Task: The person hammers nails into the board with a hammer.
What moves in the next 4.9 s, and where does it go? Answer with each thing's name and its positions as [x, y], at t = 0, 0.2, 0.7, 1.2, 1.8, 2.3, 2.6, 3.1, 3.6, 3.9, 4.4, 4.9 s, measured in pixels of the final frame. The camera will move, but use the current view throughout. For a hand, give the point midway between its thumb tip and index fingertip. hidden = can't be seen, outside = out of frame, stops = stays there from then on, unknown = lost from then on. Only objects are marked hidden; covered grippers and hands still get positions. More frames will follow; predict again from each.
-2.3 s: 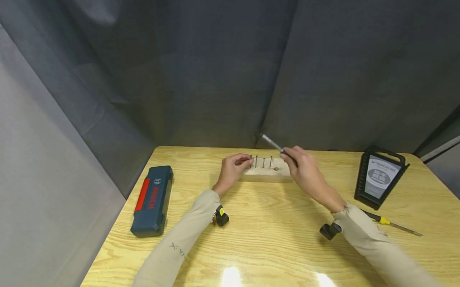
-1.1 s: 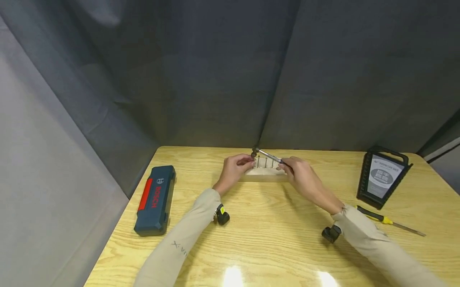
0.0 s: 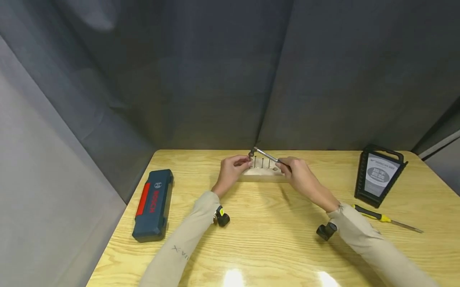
small claw hammer: [277, 151] [277, 150] [275, 156] [273, 158] [273, 158] [276, 153] [278, 151] [272, 158] [271, 162] [275, 156] stops

